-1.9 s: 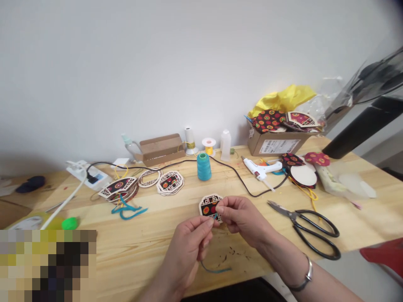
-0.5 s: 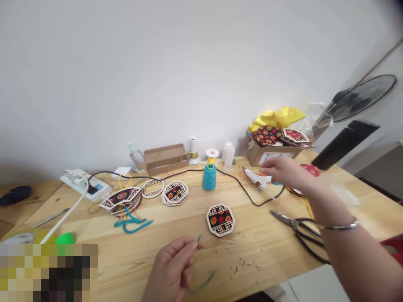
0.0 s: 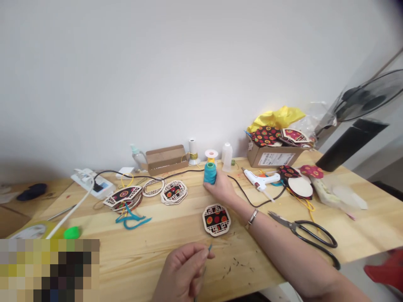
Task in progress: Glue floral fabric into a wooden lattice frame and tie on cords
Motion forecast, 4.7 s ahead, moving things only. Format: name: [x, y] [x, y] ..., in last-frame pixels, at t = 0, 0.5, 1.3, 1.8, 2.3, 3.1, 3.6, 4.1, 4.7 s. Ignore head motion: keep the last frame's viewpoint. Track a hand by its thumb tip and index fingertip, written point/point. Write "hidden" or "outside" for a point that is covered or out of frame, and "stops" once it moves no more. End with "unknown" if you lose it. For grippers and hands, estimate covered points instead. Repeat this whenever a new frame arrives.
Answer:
short teal cord: [208, 250] [213, 297] [241, 258] [223, 293] [214, 277] [216, 294] [215, 293] [210, 282] [214, 284]
black-handled scissors: [302, 232] [302, 232] [299, 231] [303, 237] [292, 244] [268, 259] [268, 257] [277, 265] [303, 226]
left hand: [211, 247]/[214, 257] [225, 243]/[227, 251] [245, 261]/[244, 264] [231, 234]/[231, 242] [220, 227]/[223, 234] [226, 238]/[230, 245] [225, 238]/[228, 240] [212, 225]/[214, 228] [219, 228]/[221, 232]
right hand: [207, 182]/[210, 177] [232, 205]/[229, 210] [312, 238]/[306, 232] [301, 252]/[294, 239] unknown

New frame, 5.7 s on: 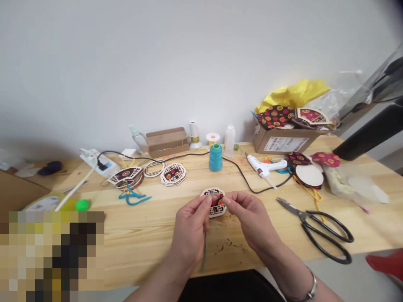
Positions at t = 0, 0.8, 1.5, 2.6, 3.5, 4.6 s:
short teal cord: [205, 243] [209, 244] [210, 246] [211, 245] [213, 248] [236, 207]
left hand: [214, 196]/[219, 196] [214, 200]/[219, 203] [215, 200]/[220, 201] [215, 200]/[219, 205] [223, 210]/[227, 212] [222, 212]/[226, 211]
right hand: [221, 198]/[221, 203] [220, 208]/[215, 211] [218, 209]/[214, 213] [222, 208]/[218, 208] [220, 211]/[219, 207] [259, 190]/[265, 201]

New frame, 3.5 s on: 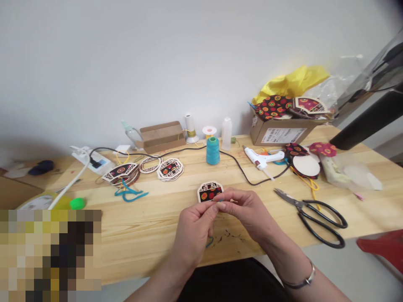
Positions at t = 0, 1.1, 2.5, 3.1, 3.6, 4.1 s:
short teal cord: [210, 240] [233, 200] [214, 244] [215, 243] [213, 236] [218, 247]
left hand: [220, 203]/[224, 205] [219, 205]/[223, 204] [215, 201]/[217, 204] [214, 201]/[218, 201] [210, 198]/[215, 200] [213, 204]/[222, 207]
right hand: [217, 204]/[215, 200] [256, 181]/[262, 192] outside [231, 296]/outside [236, 244]/[230, 248] [215, 212]/[206, 203]

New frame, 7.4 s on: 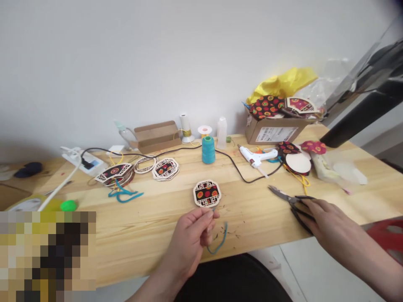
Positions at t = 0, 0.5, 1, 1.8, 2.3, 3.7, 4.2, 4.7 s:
short teal cord: [215, 251] [215, 247] [208, 240] [210, 245] [210, 245] [212, 243] [213, 250] [213, 251]
black-handled scissors: [296, 206] [291, 229] [274, 232] [244, 239] [244, 239] [299, 205] stops
left hand: [216, 209]/[219, 216] [214, 207]/[217, 213] [203, 206]/[207, 209] [211, 216]/[215, 227] [208, 211]/[212, 217] [215, 217]/[216, 231] [217, 213]/[221, 212] [222, 217]/[221, 225]
right hand: [302, 214]/[299, 204] [282, 233]/[276, 224] unknown

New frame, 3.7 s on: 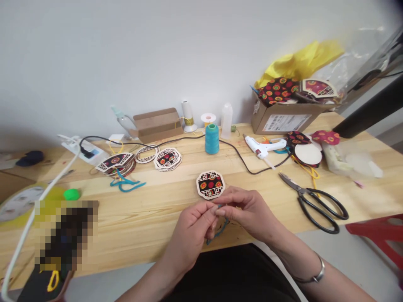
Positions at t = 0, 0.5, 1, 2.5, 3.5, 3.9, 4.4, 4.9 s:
left hand: [219, 208]/[220, 222] [221, 205]/[225, 204] [226, 208]/[225, 216] [216, 196]/[217, 201] [211, 195]/[210, 198] [213, 196]/[213, 202] [219, 199]/[218, 207] [222, 203]/[222, 211]
right hand: [216, 210]/[213, 203] [223, 199]/[225, 208] [223, 198]/[225, 207] [228, 197]/[222, 203] [224, 212]/[218, 220] [231, 201]/[224, 196] [222, 200]/[223, 207] [221, 198]/[225, 207]

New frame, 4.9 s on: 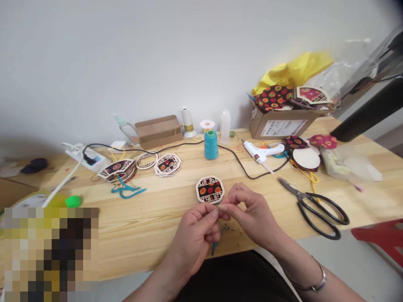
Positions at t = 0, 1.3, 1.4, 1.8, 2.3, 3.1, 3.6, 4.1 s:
short teal cord: [213, 247] [214, 252] [214, 253] [227, 218] [237, 207] [235, 211] [218, 231] [213, 250]
left hand: [222, 209]/[221, 217] [226, 214]/[226, 224] [227, 216]/[228, 225] [228, 216]/[230, 223] [224, 213]/[226, 222] [229, 218]/[238, 238] [224, 211]/[230, 222] [220, 207]/[221, 211]
right hand: [221, 204]/[224, 213] [222, 214]/[219, 212] [223, 214]/[224, 217] [225, 206]/[230, 211] [264, 185]/[269, 197] [235, 248]/[225, 259] [226, 283]/[217, 295] outside

